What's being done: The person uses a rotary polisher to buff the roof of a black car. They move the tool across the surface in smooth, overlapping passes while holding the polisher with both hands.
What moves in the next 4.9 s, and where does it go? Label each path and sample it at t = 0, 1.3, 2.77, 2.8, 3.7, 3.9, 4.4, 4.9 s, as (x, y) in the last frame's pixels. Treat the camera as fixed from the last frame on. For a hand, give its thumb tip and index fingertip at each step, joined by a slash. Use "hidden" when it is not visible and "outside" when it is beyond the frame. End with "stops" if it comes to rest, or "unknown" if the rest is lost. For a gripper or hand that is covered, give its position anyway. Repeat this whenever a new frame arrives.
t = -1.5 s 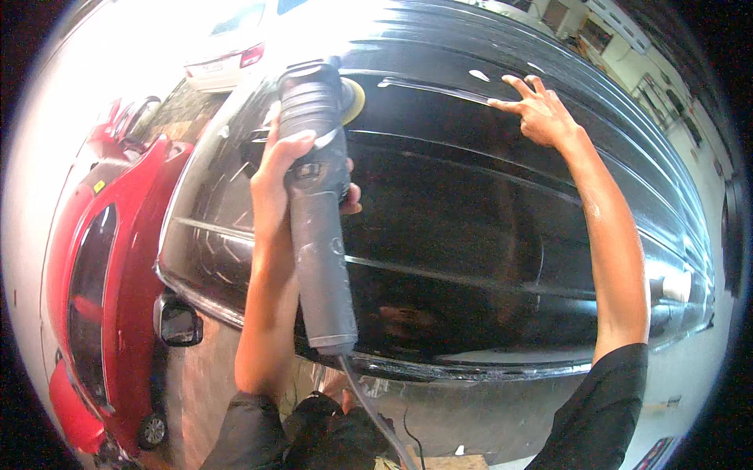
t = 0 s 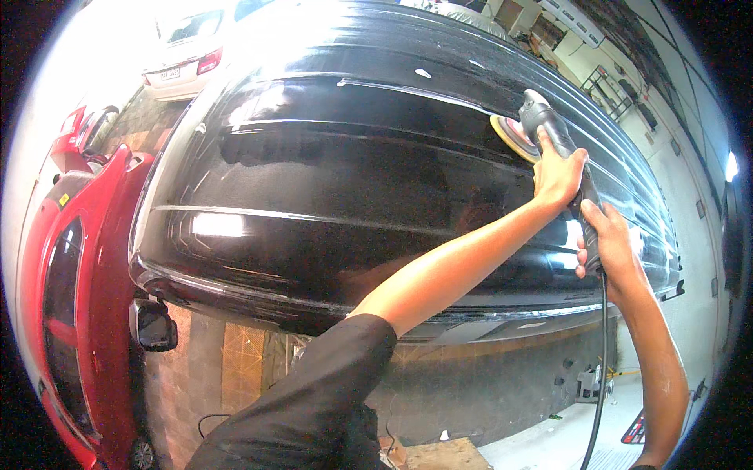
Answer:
corded rotary polisher with yellow pad: (559, 153) (317, 74) (467, 98) (459, 90) (443, 83) (464, 88) (389, 68) (383, 62)
left hand: (581, 155)/(533, 127) (326, 38)/(308, 48) (514, 100)/(438, 92) (509, 95)/(432, 89) (493, 88)/(416, 89) (506, 91)/(432, 88) (444, 64)/(367, 74) (438, 64)/(358, 67)
right hand: (583, 201)/(581, 208) (342, 66)/(361, 80) (547, 148)/(544, 150) (542, 143)/(539, 144) (529, 147)/(540, 97) (542, 147)/(555, 105) (479, 109)/(492, 75) (462, 101)/(477, 78)

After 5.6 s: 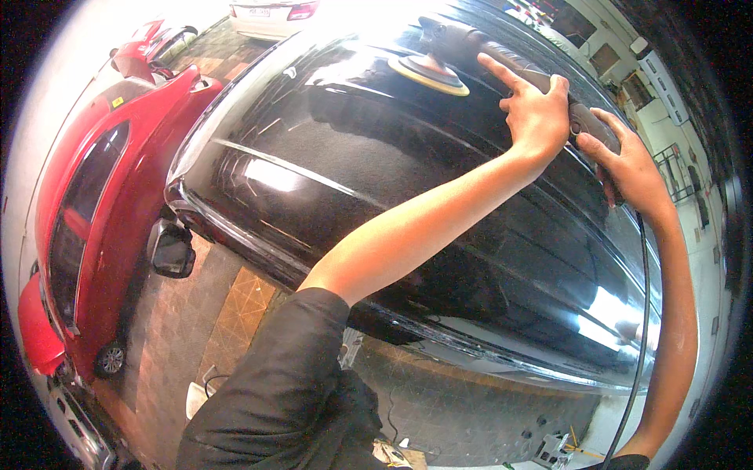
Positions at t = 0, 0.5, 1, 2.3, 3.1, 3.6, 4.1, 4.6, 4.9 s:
corded rotary polisher with yellow pad: (500, 68) (568, 105) (486, 56) (615, 171) (526, 87) (636, 199) (657, 232) (657, 210) (658, 211)
left hand: (557, 84)/(476, 62) (620, 117)/(545, 91) (543, 73)/(461, 53) (648, 199)/(592, 156) (579, 99)/(498, 76) (661, 228)/(618, 186) (681, 244)/(644, 217) (684, 222)/(644, 193) (689, 219)/(648, 198)
right hand: (581, 138)/(593, 118) (639, 181)/(651, 164) (565, 130)/(580, 114) (646, 257)/(665, 240) (594, 168)/(614, 144) (656, 281)/(676, 269) (672, 294)/(691, 289) (686, 270)/(705, 259) (694, 267)/(710, 257)

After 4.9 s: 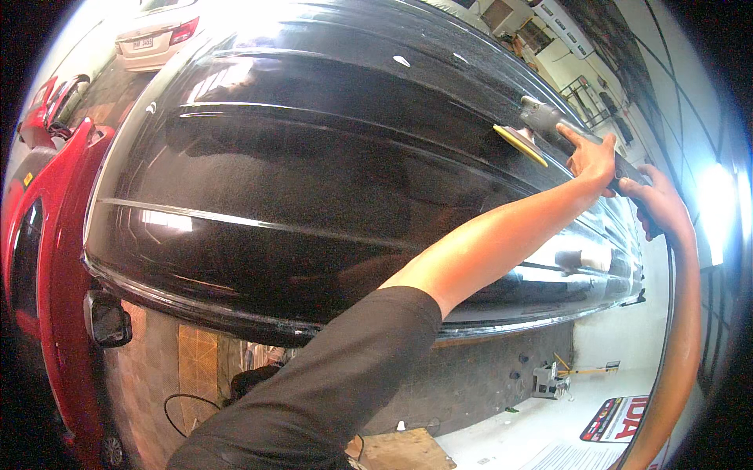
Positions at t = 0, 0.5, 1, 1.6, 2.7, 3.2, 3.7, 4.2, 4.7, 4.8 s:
corded rotary polisher with yellow pad: (568, 136) (564, 131) (504, 94) (552, 122) (566, 143) (563, 132) (572, 140) (554, 130) (442, 91) (423, 83)
left hand: (608, 136)/(554, 126) (604, 132)/(545, 118) (562, 107)/(488, 84) (595, 130)/(537, 115) (606, 147)/(549, 131) (602, 137)/(544, 120) (603, 129)/(553, 127) (593, 132)/(533, 112) (508, 115)/(421, 81) (494, 104)/(402, 77)
right hand: (627, 182)/(645, 168) (623, 176)/(640, 163) (587, 161)/(597, 138) (615, 185)/(634, 162) (627, 202)/(644, 178) (619, 189)/(640, 168) (620, 174)/(646, 152) (611, 182)/(635, 160) (520, 192)/(525, 169) (511, 187)/(510, 168)

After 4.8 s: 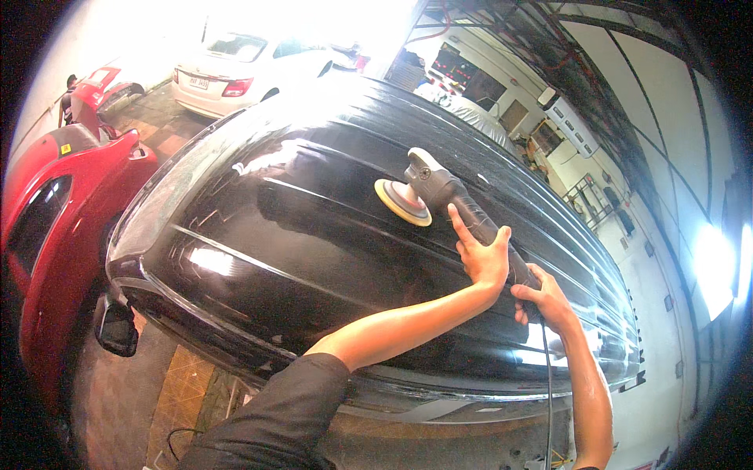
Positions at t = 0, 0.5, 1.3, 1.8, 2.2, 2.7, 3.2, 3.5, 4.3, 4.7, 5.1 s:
corded rotary polisher with yellow pad: (462, 211) (490, 247) (524, 280) (499, 261) (474, 253) (408, 228) (401, 222) (436, 233) (517, 272) (524, 273) (504, 258)
left hand: (507, 229)/(449, 205) (522, 281)/(476, 248) (526, 300)/(513, 262) (504, 293)/(489, 250) (476, 285)/(457, 240) (418, 262)/(392, 222) (422, 249)/(411, 240) (464, 257)/(449, 249) (535, 297)/(528, 291) (542, 298)/(527, 289) (531, 282)/(515, 272)
right hand: (513, 287)/(514, 275) (509, 338)/(520, 338) (486, 338)/(493, 345) (462, 338)/(472, 342) (432, 338)/(445, 340) (388, 332)/(409, 328) (411, 330)/(433, 301) (460, 332)/(476, 310) (526, 354)/(545, 338) (533, 358)/(543, 344) (534, 339)/(539, 325)

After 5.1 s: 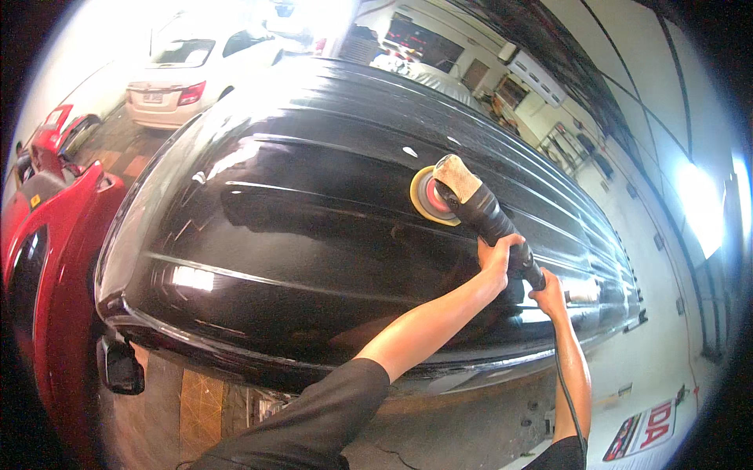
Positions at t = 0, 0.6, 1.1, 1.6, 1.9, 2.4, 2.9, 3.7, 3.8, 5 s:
corded rotary polisher with yellow pad: (486, 217) (404, 178) (341, 157) (289, 150) (295, 152) (309, 163) (291, 153) (377, 190) (384, 192) (270, 166)
left hand: (519, 238)/(500, 230) (442, 189)/(426, 192) (377, 157)/(369, 164) (328, 149)/(319, 157) (335, 147)/(326, 156) (346, 161)/(337, 167) (328, 162)/(337, 165) (426, 214)/(408, 216) (431, 217)/(412, 219) (298, 170)/(301, 185)
right hand: (531, 295)/(534, 280) (479, 254)/(476, 235) (411, 226)/(423, 200) (353, 210)/(366, 179) (362, 212)/(378, 182) (372, 228)/(391, 194) (339, 203)/(362, 174) (421, 255)/(446, 218) (426, 258)/(452, 222) (294, 222)/(307, 195)

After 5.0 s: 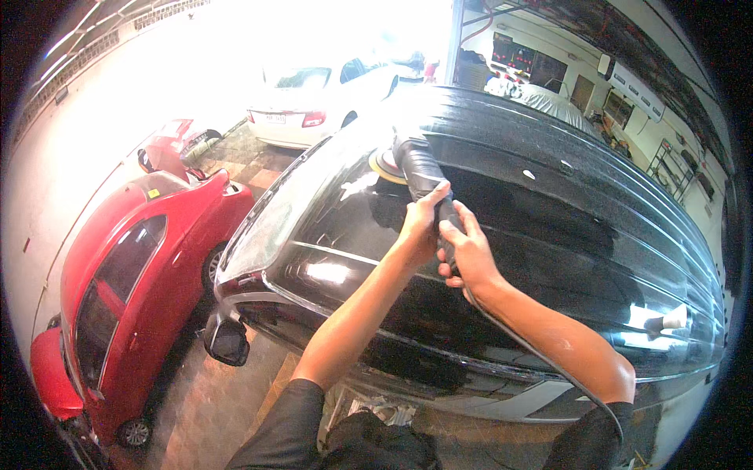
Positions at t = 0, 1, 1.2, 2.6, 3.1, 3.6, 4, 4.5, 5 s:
corded rotary polisher with yellow pad: (424, 180) (482, 198) (453, 190) (369, 154) (385, 131) (397, 163) (392, 191) (393, 159) (401, 122)
left hand: (446, 185)/(446, 198) (513, 228)/(505, 233) (495, 219)/(488, 222) (400, 154)/(416, 182) (641, 359)/(629, 329) outside/(640, 455) unknown
right hand: (444, 223)/(453, 206) (499, 282)/(520, 234) (484, 280)/(502, 229) (414, 189)/(408, 154) (417, 156)/(417, 129) (441, 200)/(438, 162) (445, 241)/(439, 196) (442, 195)/(437, 157) (433, 146)/(434, 120)

